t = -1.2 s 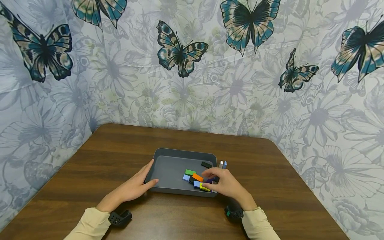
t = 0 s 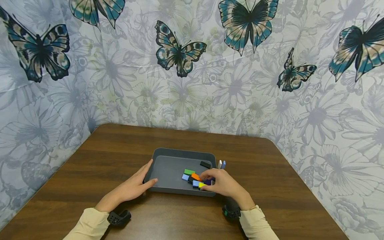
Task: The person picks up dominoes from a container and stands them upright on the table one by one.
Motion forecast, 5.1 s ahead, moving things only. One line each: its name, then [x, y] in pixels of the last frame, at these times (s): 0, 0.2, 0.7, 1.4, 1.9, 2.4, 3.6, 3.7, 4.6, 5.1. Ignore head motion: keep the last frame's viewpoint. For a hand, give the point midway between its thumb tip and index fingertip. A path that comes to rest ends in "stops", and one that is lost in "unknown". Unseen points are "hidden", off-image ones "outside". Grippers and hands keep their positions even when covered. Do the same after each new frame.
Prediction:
yellow domino: [202, 185] [202, 185] [203, 184] [203, 183] [203, 182] [202, 181] [202, 179] stops

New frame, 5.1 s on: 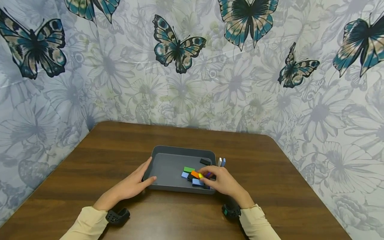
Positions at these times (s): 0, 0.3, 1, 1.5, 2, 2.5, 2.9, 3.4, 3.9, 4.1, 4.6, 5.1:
yellow domino: [201, 176] [201, 176] [201, 174] [201, 173] [203, 170] [205, 167] [206, 166] [208, 164] [210, 162] [211, 161] [214, 159] [218, 157]
right hand: [199, 179] [199, 178] [199, 177] [200, 176] [202, 173] [204, 171] [205, 168] [208, 166] [209, 164] [210, 163] [213, 161] [217, 158]

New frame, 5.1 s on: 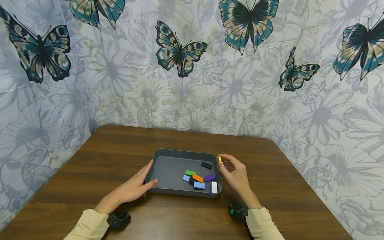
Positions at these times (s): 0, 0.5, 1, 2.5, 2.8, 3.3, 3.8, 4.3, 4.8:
yellow domino: [220, 159] [222, 158] [225, 157] [230, 156] [230, 157] [230, 159] [230, 161] [229, 163] [229, 164]
right hand: [219, 161] [222, 159] [225, 158] [231, 158] [231, 158] [230, 160] [230, 161] [229, 164] [230, 166]

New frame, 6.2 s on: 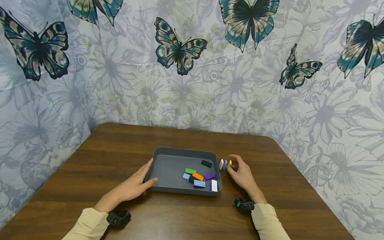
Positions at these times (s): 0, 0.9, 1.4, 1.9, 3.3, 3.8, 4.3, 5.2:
right hand: [228, 163] [225, 160] [220, 163] [213, 167] [201, 179] [199, 183] [199, 184] [199, 187]

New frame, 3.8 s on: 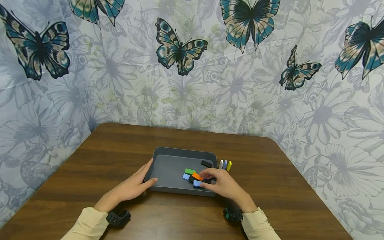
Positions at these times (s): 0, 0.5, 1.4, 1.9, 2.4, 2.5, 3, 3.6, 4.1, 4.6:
light blue domino: [199, 183] [199, 183] [200, 183] [200, 183] [200, 182] [200, 182] [201, 180] [201, 178] [201, 176] [203, 174]

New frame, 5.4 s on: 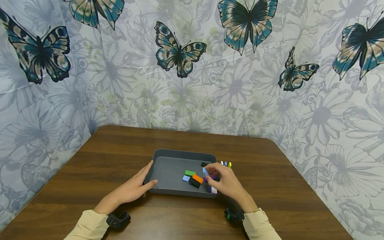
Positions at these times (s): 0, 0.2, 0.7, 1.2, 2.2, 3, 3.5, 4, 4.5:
light blue domino: [205, 172] [206, 171] [209, 169] [211, 167] [216, 163] [220, 160] [223, 159] [228, 157] [232, 157]
right hand: [205, 177] [206, 176] [209, 173] [211, 171] [216, 167] [220, 163] [223, 161] [228, 159] [231, 158]

